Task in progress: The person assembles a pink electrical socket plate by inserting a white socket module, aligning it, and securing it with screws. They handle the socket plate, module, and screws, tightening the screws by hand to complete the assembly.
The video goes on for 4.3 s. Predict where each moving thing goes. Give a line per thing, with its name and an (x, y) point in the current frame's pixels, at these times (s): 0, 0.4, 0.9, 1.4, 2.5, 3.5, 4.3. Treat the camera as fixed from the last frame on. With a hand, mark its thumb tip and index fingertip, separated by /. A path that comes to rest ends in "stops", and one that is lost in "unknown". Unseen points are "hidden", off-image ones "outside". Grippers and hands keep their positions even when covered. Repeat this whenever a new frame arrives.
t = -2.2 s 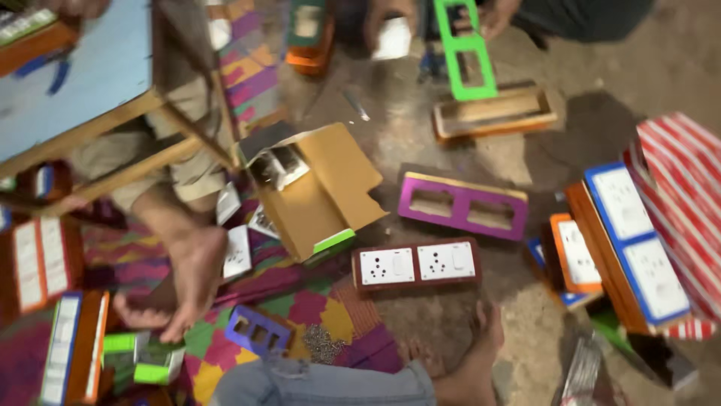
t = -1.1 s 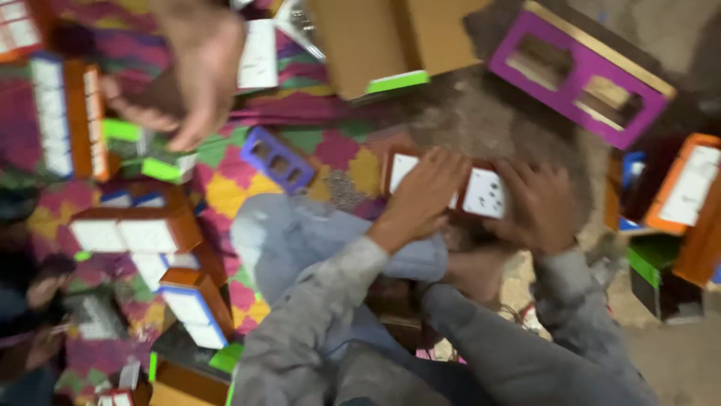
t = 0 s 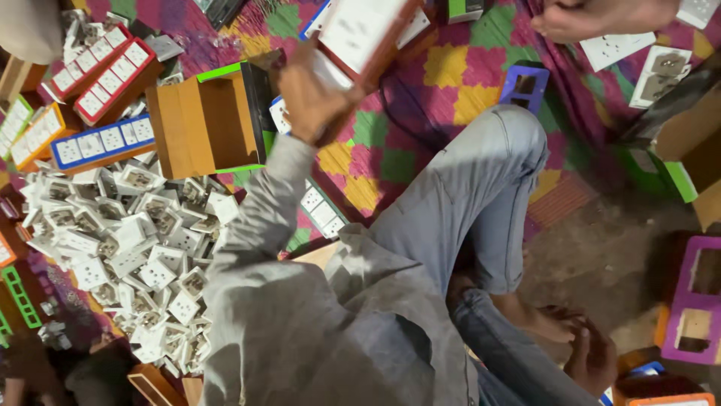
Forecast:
dark red double socket box: (363, 32) (279, 13) (274, 33) (271, 46) stops
pink socket plate: (704, 300) (704, 300) (704, 300) (704, 300) (668, 293) (598, 257) (556, 288)
open wooden box: hidden hidden hidden hidden (632, 281) (573, 260) (573, 255)
left hand: (368, 86)/(317, 20) (312, 32)/outside (312, 49)/(231, 4) (430, 108)/(412, 72) (505, 250)/(517, 236) (481, 264)/(460, 245) (471, 248)/(495, 208)
right hand: (583, 331)/(586, 323) (575, 344)/(583, 339) (571, 252)/(587, 239) (531, 194)/(549, 168) (614, 290)/(664, 284) (546, 269)/(606, 245) (514, 293)/(578, 276)

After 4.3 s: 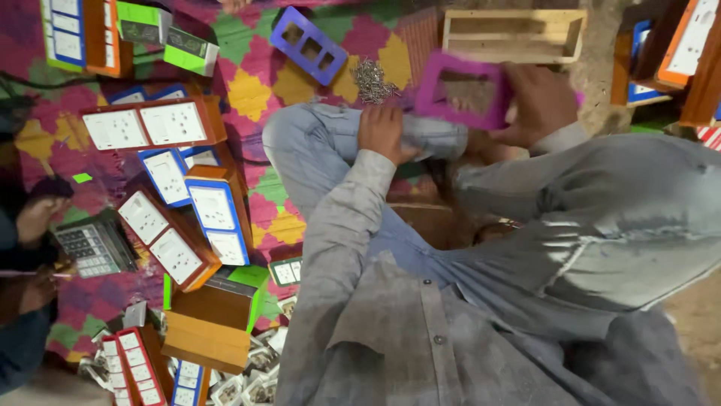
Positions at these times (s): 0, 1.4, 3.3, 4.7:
pink socket plate: (496, 97) (530, 82) (413, 97) (456, 57)
white socket module: hidden hidden outside (499, 25)
left hand: (429, 148)/(403, 107) (405, 154)/(367, 135) (373, 97)/(388, 97) (371, 74)/(405, 66)
right hand: (491, 131)/(503, 64) (506, 125)/(534, 50) outside (480, 50)/(472, 7)

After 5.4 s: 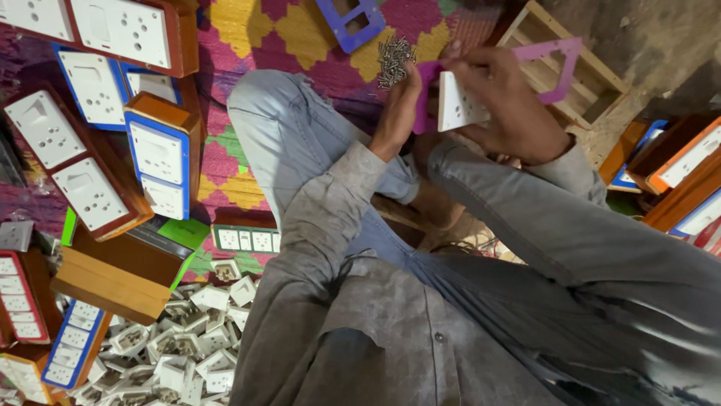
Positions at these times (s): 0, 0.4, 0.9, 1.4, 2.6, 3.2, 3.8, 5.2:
pink socket plate: (496, 83) (497, 75) (496, 108) (462, 125) (482, 129) (476, 130) (480, 127) (486, 94)
white socket module: (464, 99) (460, 95) (451, 109) (432, 122) (445, 129) (443, 129) (447, 129) (440, 92)
left hand: (409, 62)/(447, 60) (411, 76)/(440, 41) (407, 75)/(440, 50) (424, 114)/(424, 110) (436, 130)/(433, 111) (434, 136)/(432, 119) (447, 138)/(434, 115) (415, 89)/(395, 42)
right hand: (452, 131)/(451, 65) (448, 130)/(443, 71) (450, 147)/(453, 65) (438, 61)/(434, 47) (460, 93)/(458, 79) (432, 114)/(432, 105) (441, 115)/(438, 107) (462, 137)/(472, 56)

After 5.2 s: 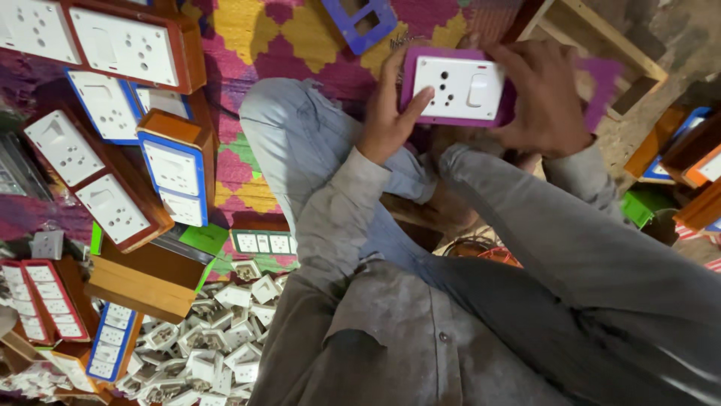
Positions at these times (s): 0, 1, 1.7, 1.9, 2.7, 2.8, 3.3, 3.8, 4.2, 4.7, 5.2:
pink socket plate: (507, 90) (511, 110) (495, 63) (414, 50) (351, 56) (348, 55) (347, 48) (356, 50) stops
white socket module: (457, 89) (454, 106) (432, 86) (412, 88) (375, 91) (372, 92) (376, 87) (382, 85) stops
left hand: (431, 88)/(408, 39) (464, 143)/(418, 71) (441, 111)/(399, 81) (364, 78)/(387, 75) (348, 97)/(395, 88) (347, 97)/(394, 88) (346, 93)/(394, 83) (346, 93)/(389, 75) (345, 94)/(391, 80) (345, 95)/(391, 81) (338, 94)/(393, 83)
right hand: (481, 135)/(491, 49) (486, 144)/(477, 74) (474, 100)/(469, 38) (534, 58)/(544, 42) (439, 81)/(436, 73) (440, 81)/(437, 74) (438, 68)/(447, 62) (432, 104)/(427, 93) (420, 109)/(415, 98) (418, 109)/(421, 95) (420, 115)/(422, 95)

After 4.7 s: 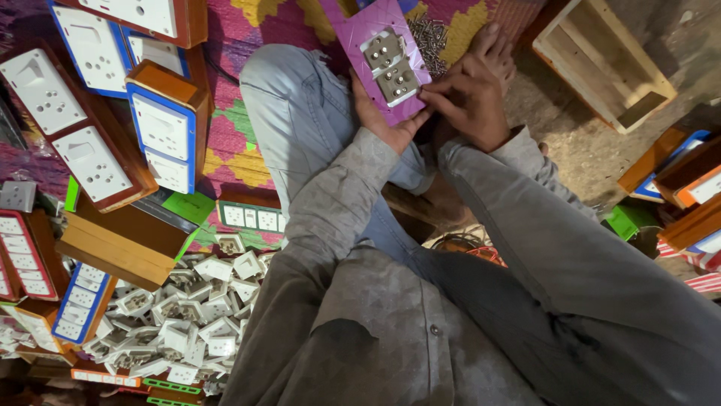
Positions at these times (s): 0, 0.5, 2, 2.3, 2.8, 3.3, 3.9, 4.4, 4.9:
pink socket plate: (368, 27) (369, 26) (368, 28) (368, 29) (371, 31) (374, 31) (375, 33) (350, 51) (348, 48)
white socket module: (390, 68) (391, 68) (392, 69) (394, 70) (395, 72) (397, 74) (397, 75) (376, 89) (376, 86)
left hand: (351, 74)/(400, 65) (344, 71)/(401, 67) (420, 96)/(417, 88) (419, 97)/(419, 85) (420, 98)/(420, 84) (420, 101)/(421, 89) (420, 104)/(422, 92) (405, 110)/(406, 100) (406, 109)/(406, 98)
right hand: (425, 97)/(430, 83) (426, 104)/(431, 83) (432, 104)/(432, 84) (431, 103)/(437, 86) (435, 102)/(437, 87) (443, 108)/(436, 95) (437, 104)/(435, 95) (446, 68)/(447, 59) (445, 55)/(447, 48)

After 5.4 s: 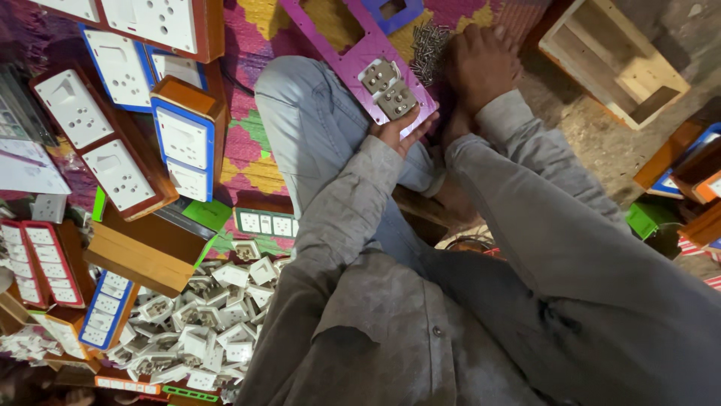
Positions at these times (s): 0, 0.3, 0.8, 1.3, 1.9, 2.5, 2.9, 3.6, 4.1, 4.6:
pink socket plate: (360, 51) (363, 56) (361, 53) (361, 53) (362, 53) (361, 51) (360, 51) (362, 54) (363, 53) (425, 64)
white socket module: (388, 89) (391, 90) (390, 88) (390, 88) (390, 88) (391, 86) (390, 85) (392, 87) (393, 88) (437, 101)
left hand: (416, 107)/(414, 98) (420, 107)/(416, 95) (421, 106)/(415, 93) (419, 107)/(412, 96) (418, 109)/(415, 96) (419, 104)/(420, 93) (418, 103)/(417, 94) (419, 105)/(419, 96) (421, 104)/(419, 92) (444, 139)/(439, 115)
right hand: (458, 56)/(463, 51) (463, 84)/(466, 74) (437, 105)/(432, 93) (431, 109)/(430, 95) (431, 110)/(434, 98) (432, 120)/(431, 97) (434, 116)/(431, 94) (445, 108)/(430, 95) (444, 106)/(439, 98) (438, 133)/(448, 52)

